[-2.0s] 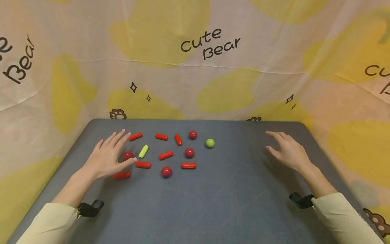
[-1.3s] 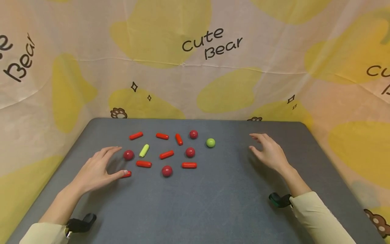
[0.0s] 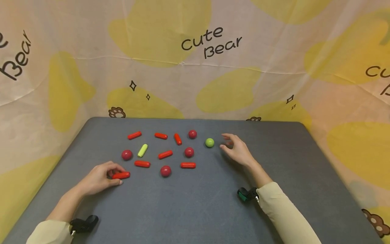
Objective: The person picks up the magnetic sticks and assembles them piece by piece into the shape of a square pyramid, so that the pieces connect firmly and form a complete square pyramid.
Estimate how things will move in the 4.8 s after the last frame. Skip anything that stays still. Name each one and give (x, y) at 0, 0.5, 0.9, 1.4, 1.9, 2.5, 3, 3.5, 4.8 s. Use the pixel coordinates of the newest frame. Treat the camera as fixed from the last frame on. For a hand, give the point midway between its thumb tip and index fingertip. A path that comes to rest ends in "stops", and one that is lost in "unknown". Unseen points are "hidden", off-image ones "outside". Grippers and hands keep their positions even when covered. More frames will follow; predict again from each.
red magnetic stick: (121, 176) (123, 175) (130, 169) (145, 162) (160, 159) (181, 158) (192, 159) (198, 159) (202, 161)
green magnetic ball: (210, 142) (210, 142) (210, 142) (210, 142) (210, 143) (211, 145) (213, 152) (214, 158) (215, 160)
left hand: (121, 178) (123, 178) (131, 172) (147, 164) (162, 160) (182, 160) (192, 161) (198, 160) (192, 159)
right hand: (219, 141) (213, 140) (209, 140) (205, 141) (206, 142) (208, 144) (209, 152) (210, 158) (210, 161)

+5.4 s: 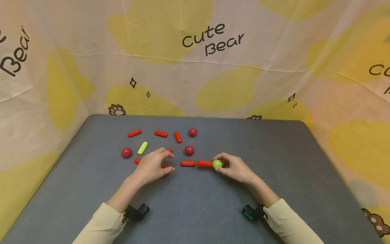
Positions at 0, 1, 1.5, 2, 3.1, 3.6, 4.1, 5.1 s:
red magnetic stick: (205, 163) (208, 173) (207, 173) (205, 173) (200, 175) (207, 178) (211, 178) (214, 175)
green magnetic ball: (218, 165) (220, 171) (220, 171) (217, 172) (213, 174) (220, 181) (222, 183) (227, 185)
red magnetic ball: (165, 166) (165, 170) (166, 170) (175, 170) (188, 175) (195, 175) (201, 173) (206, 169)
left hand: (171, 164) (165, 171) (166, 171) (175, 171) (187, 177) (195, 176) (200, 174) (191, 165)
right hand: (212, 166) (216, 172) (215, 173) (212, 173) (208, 175) (208, 175) (206, 179) (210, 176)

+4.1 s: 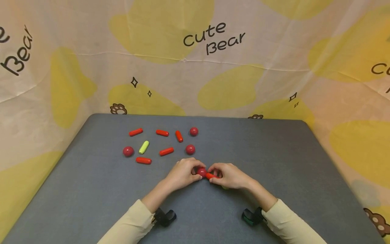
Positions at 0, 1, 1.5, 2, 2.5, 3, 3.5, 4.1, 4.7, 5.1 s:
red magnetic stick: (211, 177) (215, 174) stops
red magnetic ball: (202, 172) (207, 168) (211, 161) stops
red magnetic stick: (190, 162) (190, 162) (190, 162) (190, 162) (190, 162) (194, 160) (198, 160) stops
left hand: (201, 173) (192, 164) (187, 160) (188, 162) (188, 162) (192, 160) (198, 160) (198, 160) (199, 160) (193, 154)
right hand: (207, 177) (211, 175) (212, 171) (213, 169) (212, 169) (211, 169) (210, 170) (212, 160) stops

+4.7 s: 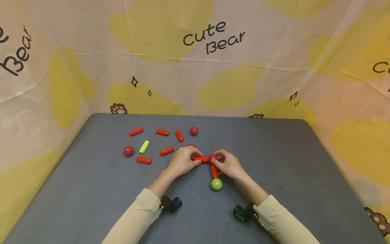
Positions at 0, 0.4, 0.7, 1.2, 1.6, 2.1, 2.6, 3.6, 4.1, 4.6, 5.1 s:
red magnetic stick: (215, 171) (215, 171) (215, 170) (216, 169) (216, 168) (216, 165) (215, 164) (214, 166) (211, 167) (207, 168) (205, 172)
green magnetic ball: (216, 184) (217, 184) (217, 183) (217, 181) (217, 180) (217, 178) (216, 176) (211, 178) (206, 179) (198, 177) (194, 178)
red magnetic ball: (191, 148) (191, 148) (191, 148) (191, 149) (191, 149) (189, 152) (190, 153) (194, 149) (194, 148) (196, 146) (202, 147)
left hand: (199, 159) (193, 154) (190, 148) (192, 149) (192, 149) (191, 151) (192, 153) (192, 157) (202, 175) (201, 176) (197, 177)

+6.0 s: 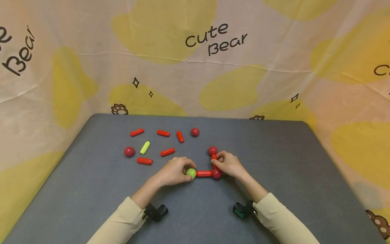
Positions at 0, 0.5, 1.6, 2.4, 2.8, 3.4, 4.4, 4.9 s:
red magnetic stick: (168, 152) (168, 152) (168, 152) (168, 152) (172, 150) (186, 148) (200, 150) (202, 150)
left hand: (192, 174) (191, 174) (171, 148) (168, 152) (171, 150) (186, 149) (199, 151) (201, 152)

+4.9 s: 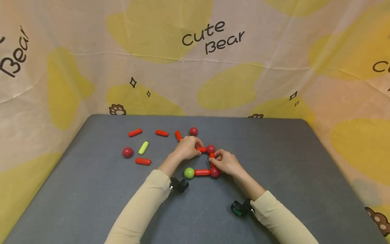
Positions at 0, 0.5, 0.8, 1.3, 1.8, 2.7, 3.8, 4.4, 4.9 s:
red magnetic ball: (194, 131) (194, 131) (194, 131) (194, 131) (194, 131) (194, 131) (195, 136) (189, 146) (188, 151)
left hand: (200, 151) (199, 151) (200, 151) (198, 146) (193, 131) (194, 131) (195, 137) (189, 145) (187, 150)
right hand: (210, 159) (211, 151) stops

